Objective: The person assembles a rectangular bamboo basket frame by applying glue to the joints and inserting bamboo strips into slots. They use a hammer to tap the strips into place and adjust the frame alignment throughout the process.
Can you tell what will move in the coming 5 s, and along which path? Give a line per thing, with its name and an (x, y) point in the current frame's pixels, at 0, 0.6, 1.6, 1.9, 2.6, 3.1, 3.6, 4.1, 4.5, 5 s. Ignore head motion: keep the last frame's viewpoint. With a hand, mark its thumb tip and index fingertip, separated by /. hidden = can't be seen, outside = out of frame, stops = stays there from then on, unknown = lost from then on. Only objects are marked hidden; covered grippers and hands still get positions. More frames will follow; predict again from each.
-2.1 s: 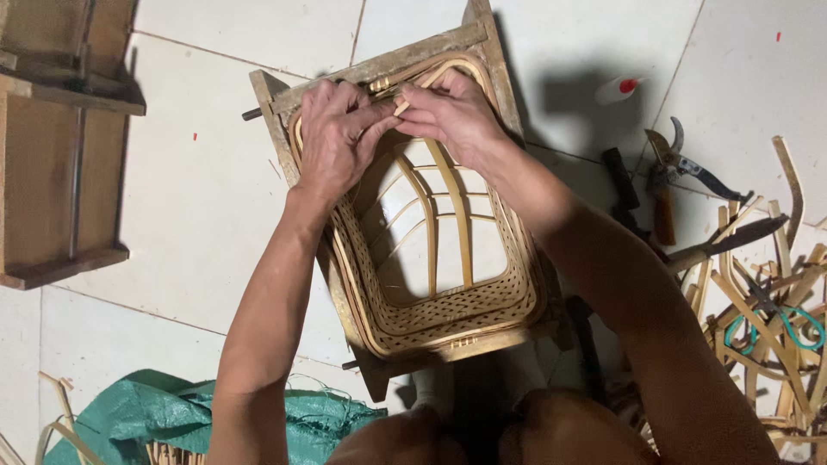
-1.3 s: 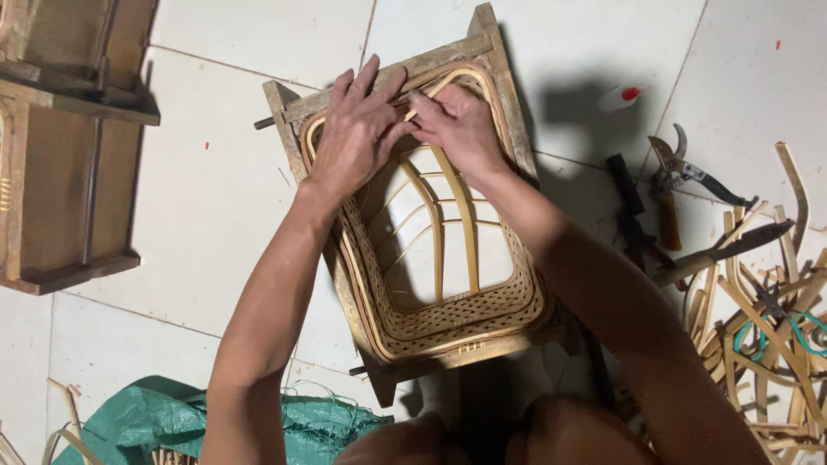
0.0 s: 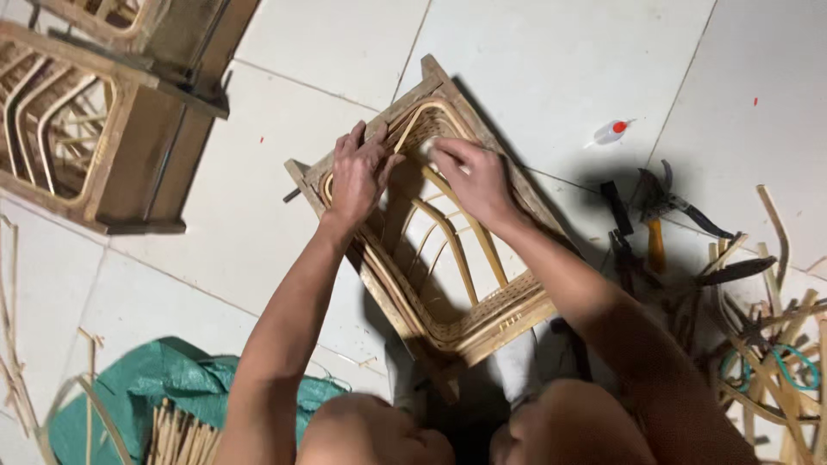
wooden mold holding a woven bamboo basket: (437, 222) (438, 227) (433, 206) (431, 204) (440, 205) (446, 210) (442, 208) (441, 203) (438, 204) (432, 206)
bent bamboo rim strip: (437, 222) (441, 224) (435, 203) (433, 201) (441, 204) (446, 210) (442, 208) (443, 199) (441, 200) (435, 202)
ball-peen hammer: (578, 349) (578, 349) (578, 349) (578, 349) (578, 349) (578, 349) (578, 349) (588, 323) (579, 327) (554, 313)
left hand: (401, 154)/(389, 151) (401, 152)/(387, 158) (403, 140)/(387, 139) (400, 140)/(385, 142) (404, 130)/(392, 129) unknown
right hand: (441, 151)/(446, 133) (443, 85)/(436, 95) (565, 270)/(576, 278) (552, 265)/(573, 273) (495, 347)/(469, 304) (458, 338)/(456, 330) (463, 334)/(456, 322) (574, 341)/(593, 330) (595, 360)/(592, 333) (563, 333)/(557, 315)

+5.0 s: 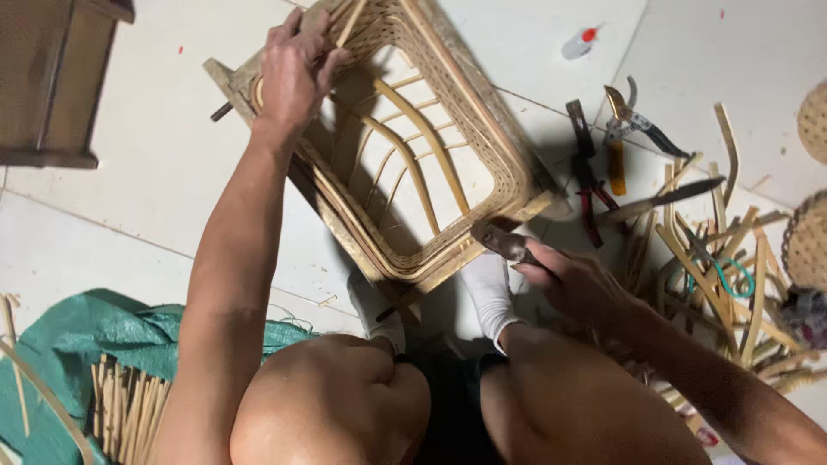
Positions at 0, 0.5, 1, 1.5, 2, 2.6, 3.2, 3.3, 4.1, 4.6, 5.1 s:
wooden mold holding a woven bamboo basket: (388, 142) (391, 131) (390, 124) (387, 129) (387, 127) (387, 137) (384, 135) (386, 133) (371, 134) (377, 136) (389, 147)
bent bamboo rim strip: (390, 137) (394, 127) (393, 123) (389, 126) (391, 123) (389, 134) (385, 132) (388, 130) (374, 133) (380, 136) (389, 147)
ball-peen hammer: (519, 253) (540, 239) (582, 174) (596, 167) (627, 168) (469, 220) (445, 245) (445, 232) (538, 152) (534, 180) (539, 263)
left hand: (346, 53)/(328, 19) (345, 50)/(335, 41) (351, 45)/(336, 25) (359, 46)/(344, 27) (358, 49)/(347, 37) (341, 47)/(323, 49) (334, 44)/(319, 48) (336, 47)/(321, 48) (328, 50)/(311, 29) (334, 51)/(320, 33) (315, 59)/(313, 56)
right hand: (529, 272)/(523, 255) (548, 255)/(551, 229) (579, 193)/(588, 167) (598, 197)/(604, 168) (562, 181)/(533, 155) (483, 230)/(473, 209) (456, 254)/(447, 235) (451, 250)/(440, 236) (519, 156)/(541, 179) (533, 190)/(530, 196) (602, 213)/(604, 229)

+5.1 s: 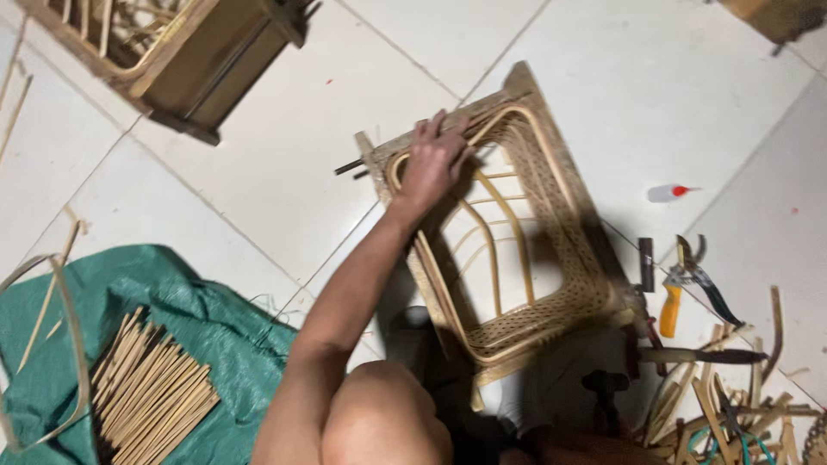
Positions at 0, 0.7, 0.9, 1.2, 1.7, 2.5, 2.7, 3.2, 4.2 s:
left hand: (468, 149)/(465, 145) (476, 153)/(462, 157) (473, 155)/(458, 159) (465, 159)/(453, 160) (462, 164)/(451, 164) (458, 161)/(449, 160) (457, 161)/(445, 143) (459, 164)/(453, 138) (461, 152)/(446, 129)
right hand: (670, 359)/(667, 375) (607, 322)/(604, 313) (468, 255)/(463, 254) (413, 244)/(418, 242) (412, 252)/(416, 248) (418, 236)/(412, 234) (506, 186)/(490, 190) (551, 195)/(525, 188) (523, 189)/(510, 184)

